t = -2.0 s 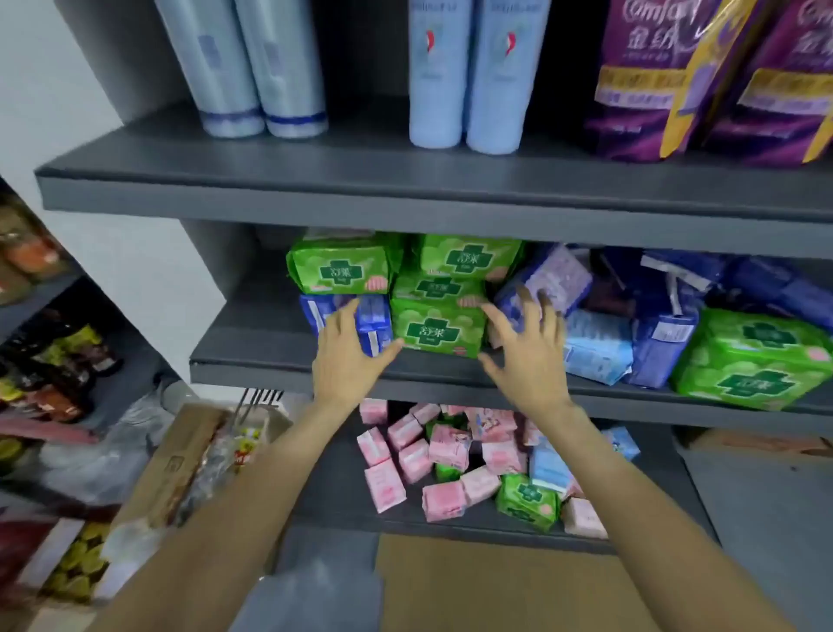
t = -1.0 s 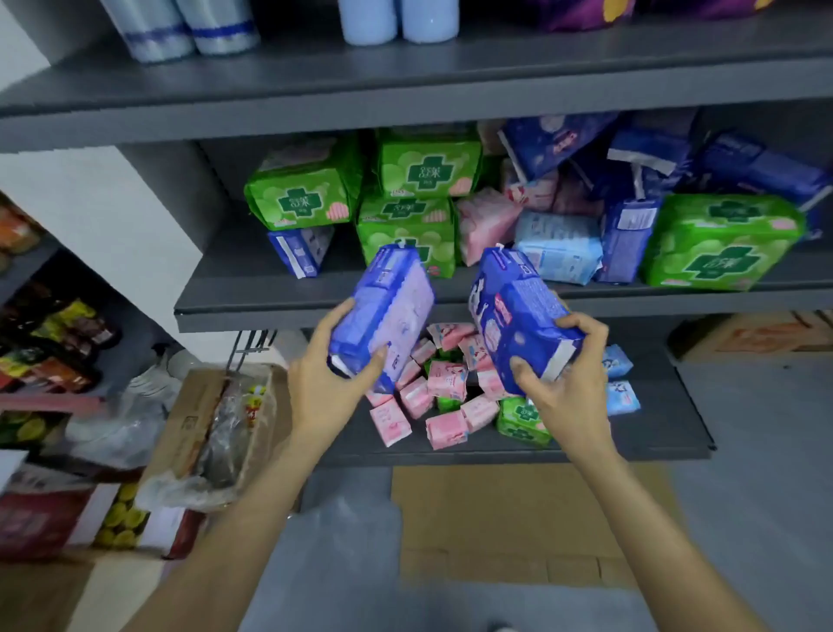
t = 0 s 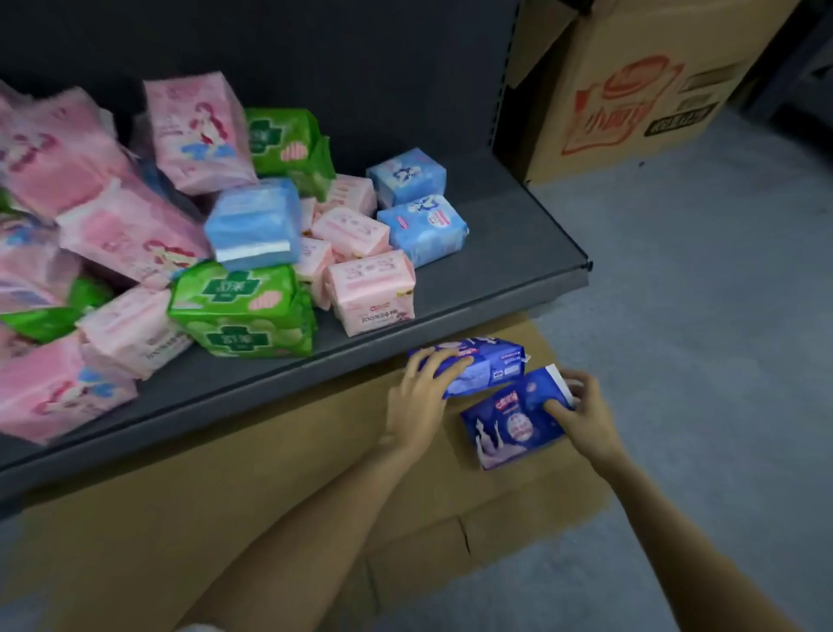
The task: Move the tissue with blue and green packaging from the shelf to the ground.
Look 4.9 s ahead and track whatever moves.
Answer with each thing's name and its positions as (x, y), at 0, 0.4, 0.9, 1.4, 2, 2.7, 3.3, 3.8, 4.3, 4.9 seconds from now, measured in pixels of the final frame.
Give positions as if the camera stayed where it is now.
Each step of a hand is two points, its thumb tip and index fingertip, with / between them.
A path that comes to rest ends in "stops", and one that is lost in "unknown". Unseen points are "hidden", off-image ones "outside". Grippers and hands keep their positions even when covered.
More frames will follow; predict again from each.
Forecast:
dark blue tissue pack: (474, 366) (507, 356) (484, 390) (484, 390) hidden hidden hidden hidden hidden hidden
dark blue tissue pack: (517, 417) (526, 412) (516, 436) hidden hidden hidden hidden hidden hidden hidden
left hand: (438, 404)/(468, 362) (496, 406)/(505, 369) (379, 359)/(395, 344) unknown
right hand: (543, 404)/(558, 377) (520, 418)/(533, 382) (477, 363)/(474, 343) unknown

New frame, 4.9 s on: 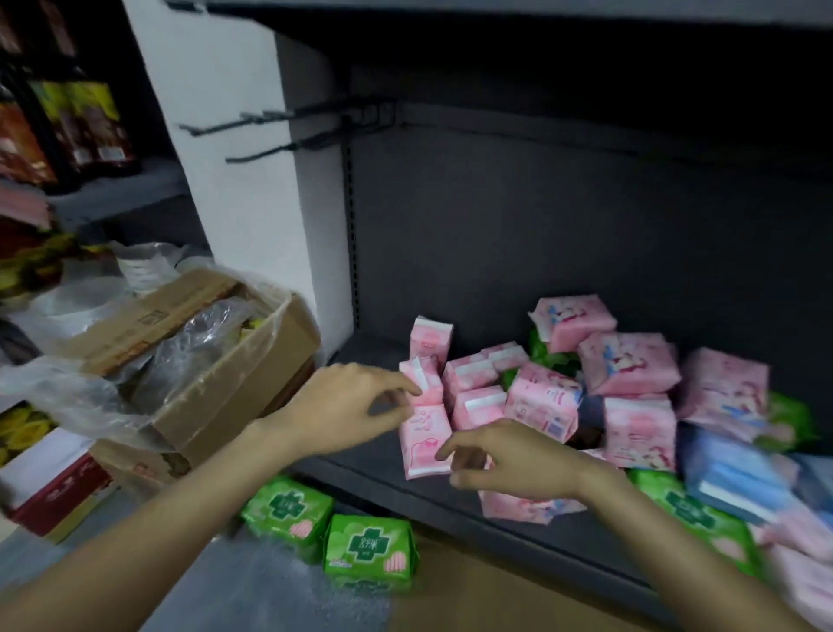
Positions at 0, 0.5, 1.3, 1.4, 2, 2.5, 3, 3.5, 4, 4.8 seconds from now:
green tissue pack: outside outside outside outside outside outside outside (235, 449) (235, 603) (257, 535)
green tissue pack: outside outside outside outside outside outside hidden (380, 424) (343, 615) (334, 580)
left hand: (418, 407)/(424, 389) outside outside outside outside outside outside (241, 460)/(219, 400) outside/(209, 556) (276, 556)/(258, 522)
right hand: (446, 477)/(434, 457) outside outside outside outside outside outside (401, 452)/(407, 361) outside/(367, 567) (341, 616)/(348, 548)

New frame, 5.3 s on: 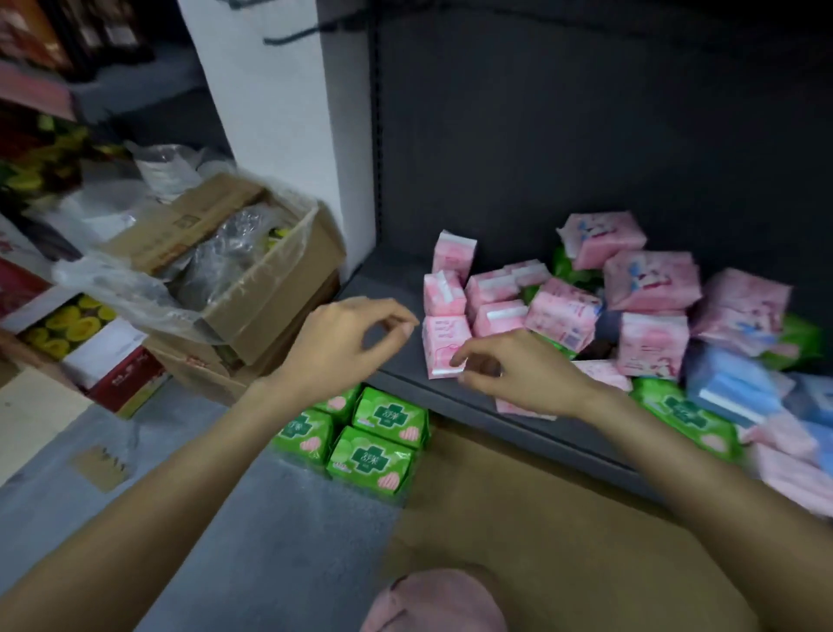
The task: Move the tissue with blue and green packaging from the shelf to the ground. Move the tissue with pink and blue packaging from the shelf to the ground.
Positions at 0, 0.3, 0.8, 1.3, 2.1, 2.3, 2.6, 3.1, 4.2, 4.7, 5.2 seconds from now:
dark blue tissue pack: outside outside outside outside outside outside outside (681, 238) (771, 598) (761, 576) outside
left hand: (410, 326)/(416, 324) outside outside outside outside outside outside (647, 316)/(696, 157) (762, 627)/(741, 551) (748, 606)/(758, 568) outside
right hand: (457, 373)/(451, 365) (736, 73)/(697, 58) outside outside outside outside unknown

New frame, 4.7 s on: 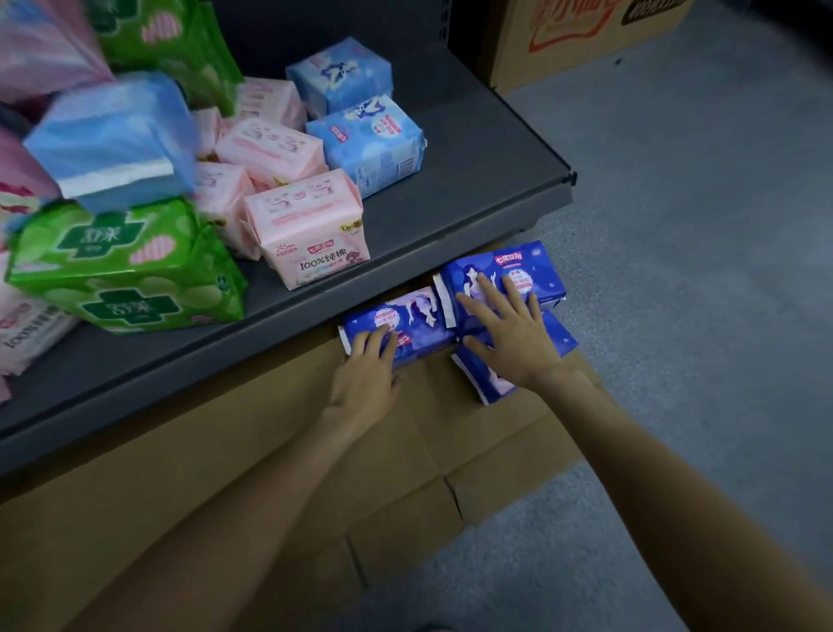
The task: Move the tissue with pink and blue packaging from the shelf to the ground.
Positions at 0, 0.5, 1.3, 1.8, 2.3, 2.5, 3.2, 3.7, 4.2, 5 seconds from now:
left hand: (403, 368)/(393, 322) (338, 357)/(359, 330) unknown
right hand: (463, 337)/(460, 290) (420, 308)/(419, 296) unknown

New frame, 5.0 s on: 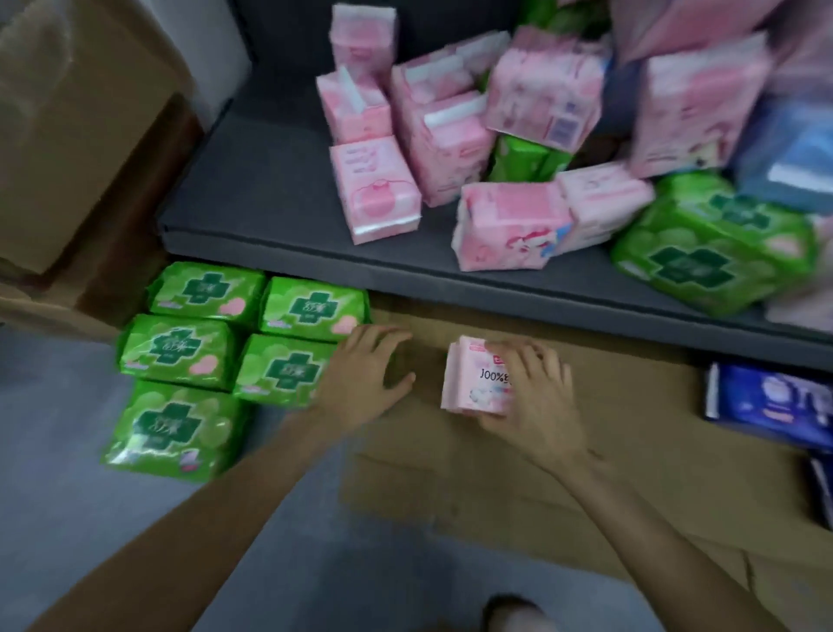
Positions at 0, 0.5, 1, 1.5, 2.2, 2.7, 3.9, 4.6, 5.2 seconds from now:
pale pink tissue pack: (482, 377) (648, 390) (708, 406) (733, 401) stops
pale pink tissue pack: (600, 205) (600, 205) (600, 205) (632, 213) (692, 268) (654, 407) (642, 390) (645, 391) (822, 414)
pale pink tissue pack: hidden outside outside outside outside (770, 481) (799, 489) stops
pink cartoon tissue pack: (513, 225) (513, 225) (513, 225) (513, 225) (513, 225) (513, 225) (562, 382) (614, 390) outside
left hand: (413, 375)/(404, 345) (556, 422)/(556, 374) (587, 402)/(588, 379) (627, 243)/(632, 185) (701, 273)/(653, 204) (647, 381)/(647, 351) (514, 387)/(521, 340) (563, 411)/(550, 339) (633, 333)/(630, 313)
right hand: (476, 420)/(491, 353) (653, 431)/(658, 379) (726, 433)/(721, 376) (825, 292)/(800, 271) (807, 472)/outside (744, 470)/(751, 432) (614, 424)/(625, 379) (628, 424)/(627, 382) (723, 374)/(697, 356)

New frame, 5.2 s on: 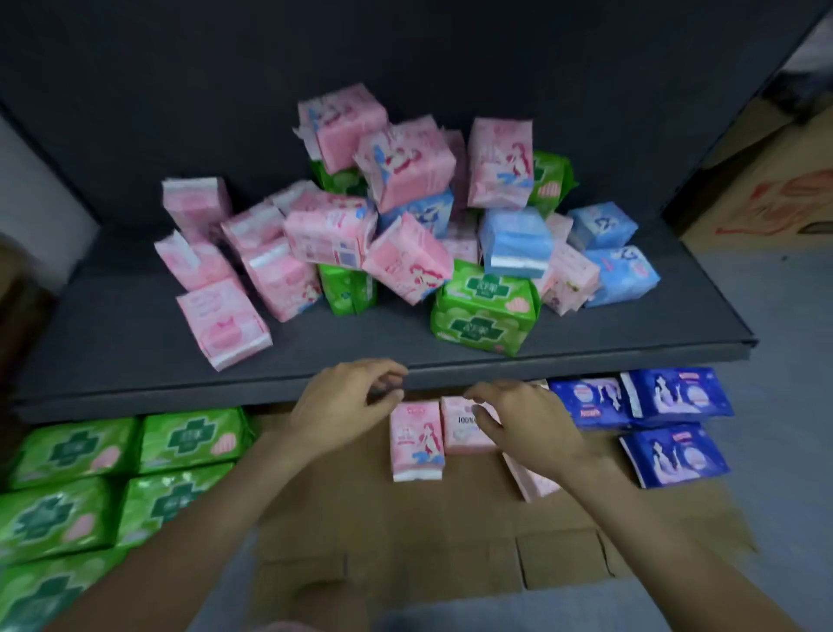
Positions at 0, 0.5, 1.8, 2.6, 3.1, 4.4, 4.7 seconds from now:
pink cartoon tissue pack: hidden hidden hidden hidden (404, 275) (375, 443) (382, 443)
light blue tissue pack: hidden hidden hidden hidden (545, 334) (483, 494) (464, 462)

